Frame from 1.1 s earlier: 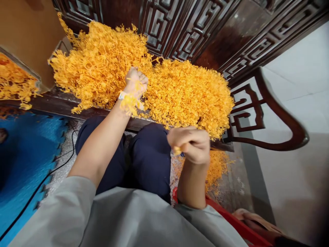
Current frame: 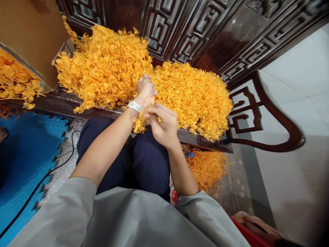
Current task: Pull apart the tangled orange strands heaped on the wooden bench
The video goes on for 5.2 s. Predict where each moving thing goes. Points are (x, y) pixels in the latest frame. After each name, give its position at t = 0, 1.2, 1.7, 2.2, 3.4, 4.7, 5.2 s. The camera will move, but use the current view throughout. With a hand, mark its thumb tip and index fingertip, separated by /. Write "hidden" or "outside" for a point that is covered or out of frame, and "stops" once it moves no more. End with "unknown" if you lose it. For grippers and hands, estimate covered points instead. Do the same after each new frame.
orange plastic sprig: (143, 114) hidden (146, 107) (140, 113) (139, 114) (129, 83) (146, 91)
right hand: (147, 120)/(144, 122) (148, 133)/(148, 117) (171, 147)/(162, 146) (231, 116)/(225, 118) (215, 80)/(212, 77) (186, 131)/(189, 121) (160, 97)/(153, 106)

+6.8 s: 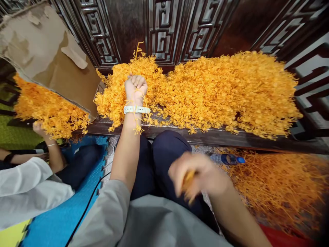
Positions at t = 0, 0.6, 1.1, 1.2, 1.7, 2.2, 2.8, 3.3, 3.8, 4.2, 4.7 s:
orange plastic sprig: (138, 106) (146, 105) (155, 90) (153, 92) (143, 101) (148, 101) (180, 111) hidden hidden hidden hidden
left hand: (133, 74)/(128, 79) (141, 76)/(139, 79) (141, 52)/(150, 57) (141, 52)/(151, 58) (126, 60)/(134, 70) (144, 68)/(147, 72) (183, 82)/(183, 82) unknown
right hand: (183, 189)/(177, 189) (145, 132)/(153, 143) (140, 131)/(143, 141) (145, 129)/(142, 138) (147, 143)/(146, 156) (202, 104)/(179, 106) (193, 116)/(185, 118) (256, 175)/(246, 173) (234, 161)/(228, 159) (252, 105)/(244, 107) (150, 81)/(153, 76)

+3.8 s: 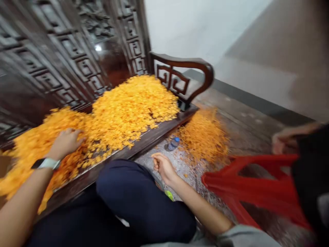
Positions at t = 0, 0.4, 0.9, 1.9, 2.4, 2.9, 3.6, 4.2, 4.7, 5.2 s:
orange plastic sprig: hidden hidden hidden (55, 96) (67, 48) (64, 85) (94, 121) (93, 116) (70, 108) (65, 110)
left hand: (84, 138)/(80, 135) (68, 145)/(67, 142) (61, 135)/(62, 135) (62, 134)/(45, 130) (65, 139)/(53, 131) (72, 110)/(77, 104) (91, 120)/(83, 125) (91, 117)/(86, 121) (74, 111)/(78, 113) (65, 110)/(64, 115)
right hand: (153, 155)/(152, 156) (100, 134)/(102, 135) (71, 132)/(73, 126) (42, 74)/(55, 79) (65, 8)/(47, 11) (45, 61)/(70, 72) unknown

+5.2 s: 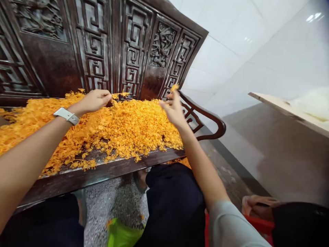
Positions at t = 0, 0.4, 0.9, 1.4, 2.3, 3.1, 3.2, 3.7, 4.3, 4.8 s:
orange plastic sprig: (112, 101) (138, 107) (143, 112) (139, 121) (131, 122) (130, 126) (129, 127) (146, 122) (122, 99) (136, 101)
left hand: (112, 102)/(106, 105) (139, 104)/(136, 107) (143, 111)/(143, 112) (140, 121)/(138, 123) (132, 118)/(131, 119) (130, 118)/(129, 119) (130, 119)/(129, 121) (146, 118)/(146, 119) (120, 94)/(120, 96) (135, 98)/(134, 109)
right hand: (164, 101)/(165, 100) (152, 112)/(157, 112) (156, 100)/(146, 104) (147, 104)/(146, 113) (135, 114)/(136, 123) (132, 121)/(136, 128) (129, 125)/(135, 131) (153, 132)/(156, 132) (150, 111)/(150, 113) (143, 112)/(145, 116)

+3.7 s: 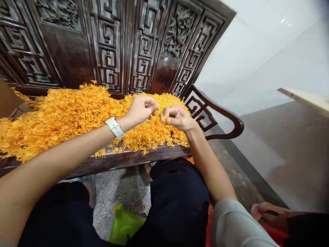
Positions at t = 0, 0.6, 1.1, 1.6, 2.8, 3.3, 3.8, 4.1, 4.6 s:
orange plastic sprig: (157, 114) (133, 89) (147, 91) (134, 94) (129, 106) (136, 84) (122, 72) (111, 64) (131, 71)
left hand: (157, 109)/(157, 111) (131, 83)/(131, 85) (147, 88)/(144, 100) (139, 96)/(135, 106) (128, 108)/(119, 111) (136, 87)/(131, 94) unknown
right hand: (164, 123)/(167, 125) (160, 103)/(160, 106) (154, 103)/(156, 107) (144, 116)/(152, 119) (153, 106)/(160, 117) (145, 109)/(153, 118) (181, 98)/(172, 91) (163, 95)/(161, 97) (153, 105)/(160, 98)

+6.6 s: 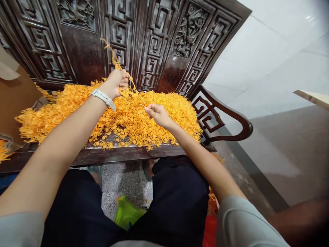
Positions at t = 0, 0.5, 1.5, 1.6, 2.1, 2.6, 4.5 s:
orange plastic sprig: (126, 77) (108, 75) (149, 85) (149, 90) (137, 88) (131, 85) hidden
left hand: (129, 74)/(124, 75) (111, 72)/(105, 72) (162, 103)/(153, 98) (160, 102)/(152, 100) (137, 88)/(137, 90) (132, 76)/(131, 80) unknown
right hand: (143, 106)/(147, 114) (146, 186)/(147, 181) (152, 99)/(150, 106) (148, 106)/(150, 111) (147, 112)/(146, 115) (160, 102)/(169, 86) (124, 141)/(121, 147)

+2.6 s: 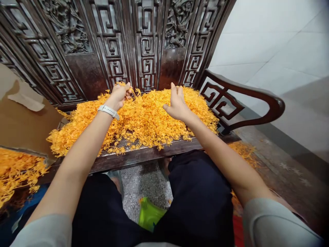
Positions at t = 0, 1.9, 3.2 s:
orange plastic sprig: (130, 92) hidden (138, 85)
right hand: (159, 101)/(165, 83) (125, 146)/(123, 152) (151, 113)/(144, 112)

